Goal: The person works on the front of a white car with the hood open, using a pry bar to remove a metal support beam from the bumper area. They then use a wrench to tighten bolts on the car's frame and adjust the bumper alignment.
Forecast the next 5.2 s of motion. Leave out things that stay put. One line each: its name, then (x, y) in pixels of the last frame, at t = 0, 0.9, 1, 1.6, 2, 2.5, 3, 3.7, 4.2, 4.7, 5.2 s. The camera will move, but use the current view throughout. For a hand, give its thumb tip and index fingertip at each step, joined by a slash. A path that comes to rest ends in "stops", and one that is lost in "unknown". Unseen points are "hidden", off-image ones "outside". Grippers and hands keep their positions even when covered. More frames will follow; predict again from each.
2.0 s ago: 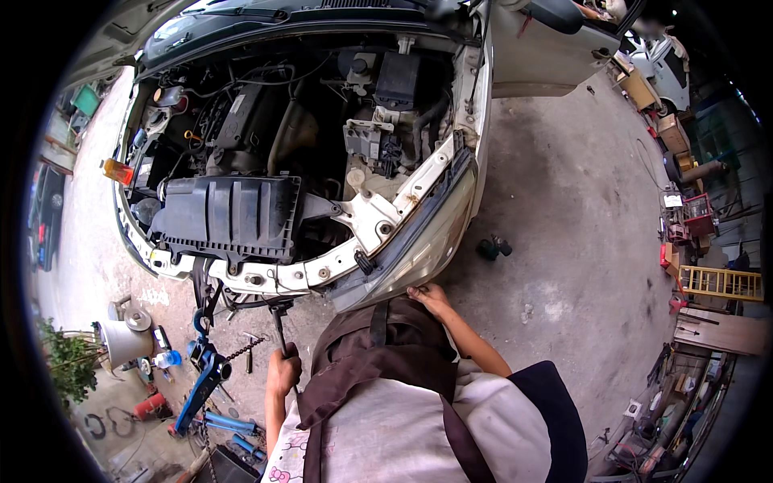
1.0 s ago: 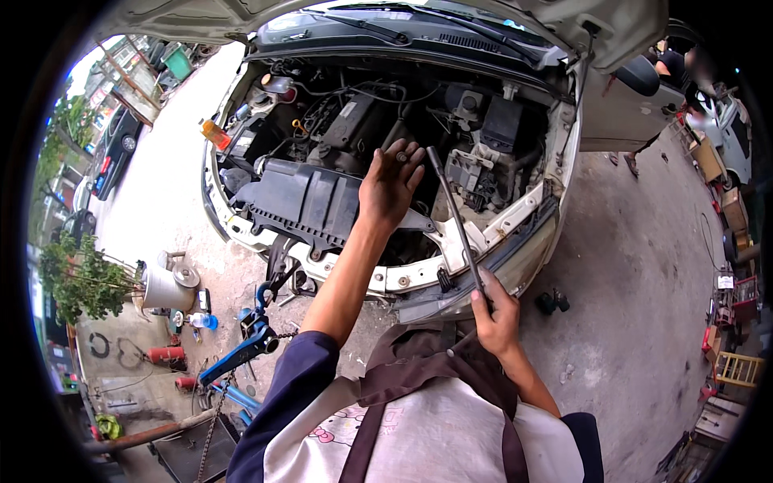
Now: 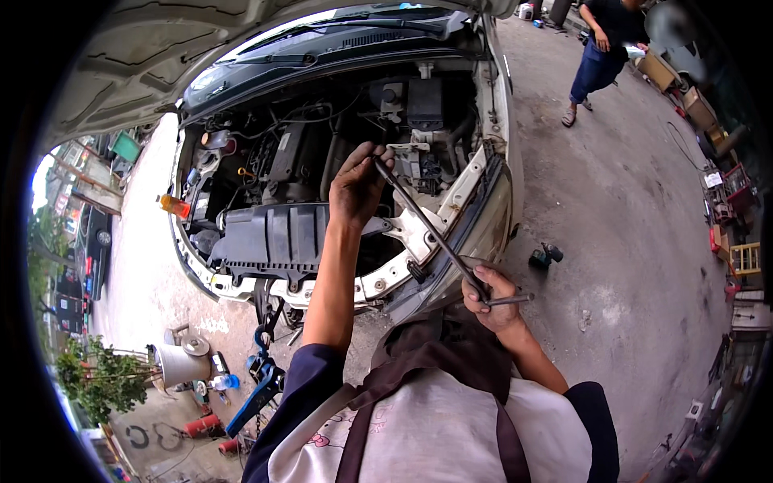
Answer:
long metal T-handle socket wrench: (440, 239) (443, 180) (443, 179) (438, 123) (449, 108) (457, 113) (434, 119) (419, 124) (417, 124) (416, 122) (411, 120)
left hand: (363, 161)/(369, 144) (472, 141)/(480, 150) (474, 140)/(482, 148) (483, 139)/(484, 147) (488, 138)/(489, 146) (399, 61)/(427, 75) (400, 87)/(405, 93) (381, 92)/(389, 97) (380, 90)/(388, 94) (382, 88)/(388, 93) (386, 78)/(389, 85)
right hand: (483, 266)/(461, 269) (419, 202)/(436, 179) (418, 195)/(436, 173) (420, 101)/(440, 109) (441, 84)/(455, 98) (418, 92)/(438, 99) (483, 157)/(496, 152) (516, 233)/(513, 236) (457, 283)/(457, 276) (447, 297)/(457, 280) (464, 289)/(461, 281)

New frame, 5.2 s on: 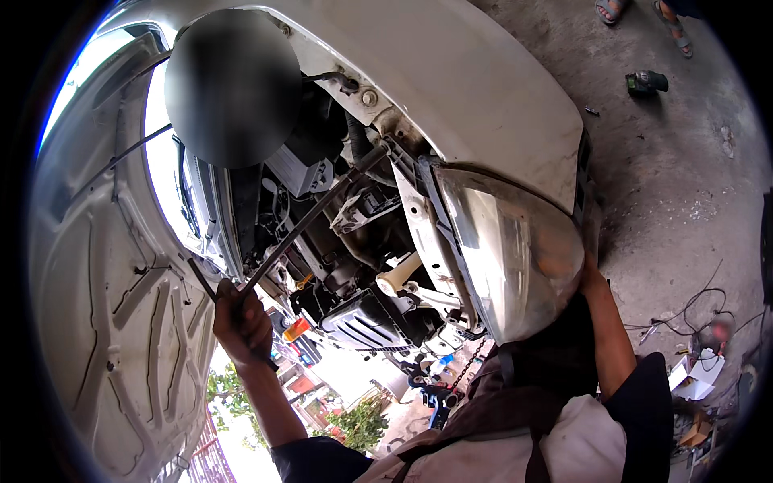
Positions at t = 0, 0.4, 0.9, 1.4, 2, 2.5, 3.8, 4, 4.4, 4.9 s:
long metal T-handle socket wrench: (296, 232) (293, 250) (300, 228) (302, 237) (299, 242) (284, 249) (307, 260) (312, 269) (313, 270) (305, 279)
left hand: (223, 290)/(232, 294) (213, 327)/(224, 317) (237, 274)/(245, 283) (234, 284)/(247, 302) (228, 308)/(240, 304) (233, 284)/(243, 285) (252, 296)/(257, 286) (269, 307)/(274, 300) (271, 306)/(274, 303) (227, 319)/(232, 316)
right hand: (564, 253)/(558, 237) (563, 255)/(557, 240) (561, 249)/(553, 240) (563, 248)/(554, 240) (571, 240)/(561, 232) (623, 192)/(614, 190) (330, 238)/(355, 222) (345, 242)/(366, 234) (351, 239)/(366, 233) (357, 235)/(349, 224)

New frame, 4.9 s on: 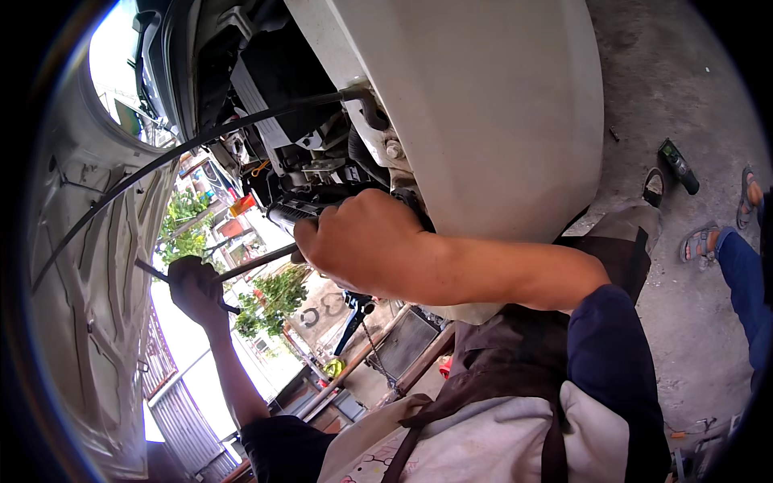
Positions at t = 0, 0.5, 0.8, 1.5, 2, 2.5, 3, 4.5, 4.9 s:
long metal T-handle socket wrench: (275, 255) (295, 289) (296, 294) (290, 299) (306, 324) (314, 325) (300, 333) (212, 411) (203, 362)
left hand: (193, 268)/(198, 265) (241, 311)/(246, 312) (237, 318)/(238, 324) (224, 319)/(222, 327) (252, 338)/(255, 345) (269, 340)/(271, 345) (218, 379)/(227, 388) (164, 366)/(132, 385) (158, 341)/(144, 318)
right hand: (336, 250)/(331, 233) (338, 267)/(339, 255) (336, 279)/(332, 265) (337, 282)/(330, 266) (344, 296)/(343, 282) (354, 301)/(348, 285) (354, 295)/(344, 281) (232, 447)/(195, 431) (184, 418)/(171, 393)

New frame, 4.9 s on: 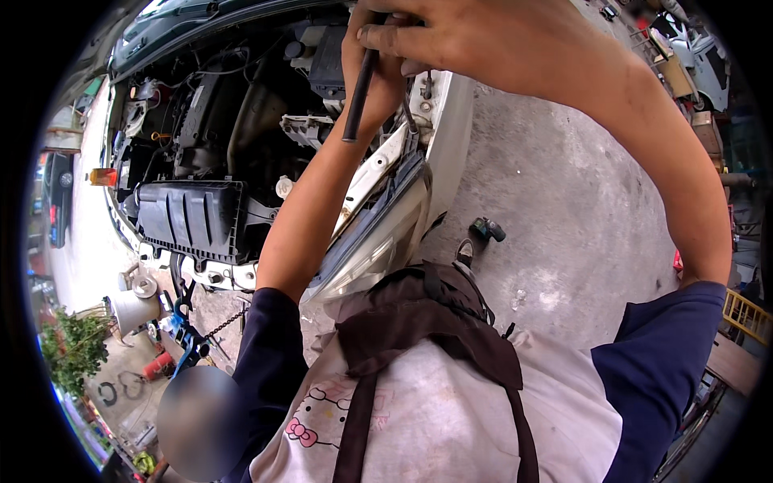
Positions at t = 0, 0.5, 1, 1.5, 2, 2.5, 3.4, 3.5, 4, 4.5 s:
long metal T-handle socket wrench: (368, 66) (365, 63) (438, 39) (435, 73) (465, 100) (477, 90) (475, 78) (471, 74) (473, 82) (458, 71)
left hand: (404, 28)/(399, 16) (444, 58)/(447, 72) (452, 43)/(461, 59) (449, 94)/(453, 94) (478, 115)/(474, 110) (482, 117)/(483, 111) (474, 107)/(472, 104) (475, 108)/(475, 105) (475, 110)/(474, 107) (449, 101)/(450, 83)
right hand: (422, 42)/(391, 28) (409, 46)/(418, 36) (443, 16)/(398, 13) (435, 64)/(411, 63) (481, 90)/(465, 94) (462, 28)/(464, 48) outside/(510, 33) (449, 7)/(486, 11) (461, 49)/(464, 29) (437, 31)/(477, 39)

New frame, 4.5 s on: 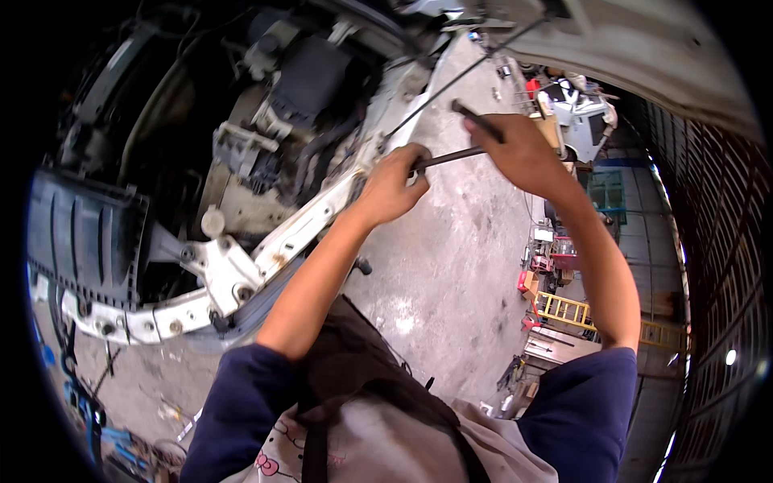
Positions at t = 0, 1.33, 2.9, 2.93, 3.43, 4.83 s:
long metal T-handle socket wrench: (452, 157) (466, 120) (475, 140) (449, 115) (479, 145) (421, 210)
left hand: (426, 175)/(428, 157) (494, 163)/(481, 115) (515, 141)/(515, 115) (507, 122)/(506, 101) (441, 10)/(463, 41) (360, 231)/(347, 193)
right hand: (466, 125)/(482, 139) (450, 92)/(456, 84) (488, 76)/(476, 86) (491, 81)/(480, 92) (527, 167)/(493, 176) (456, 244)/(459, 247)

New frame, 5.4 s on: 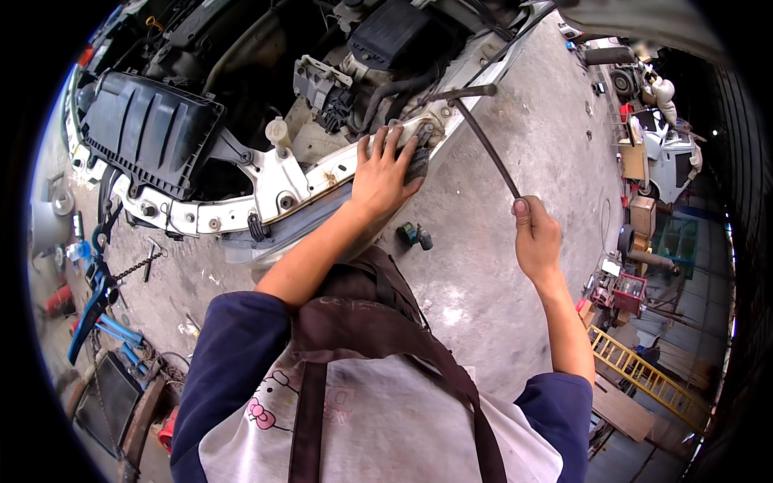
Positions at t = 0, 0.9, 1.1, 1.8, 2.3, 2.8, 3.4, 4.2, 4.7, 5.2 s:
long metal T-handle socket wrench: (490, 150) (483, 159) (492, 146) (518, 197) (486, 198) (536, 219) (521, 97) (551, 135) (558, 86) (531, 77)
left hand: (419, 178)/(415, 135) (419, 175)/(415, 134) (418, 179)/(414, 139) (416, 179)/(414, 138) (410, 179)/(410, 137) (413, 180)/(412, 138) (423, 106)/(427, 93) (544, 200)/(551, 181) (552, 127)/(560, 117) (559, 77)/(552, 64)
right hand: (518, 200)/(519, 209) (519, 200)/(529, 213) (516, 199)/(526, 213) (506, 232)/(485, 245) (484, 227)/(465, 232) (564, 206)/(538, 194) (557, 63)/(537, 60) (557, 120)/(517, 118) (588, 52)/(591, 49) (534, 24)/(527, 34)

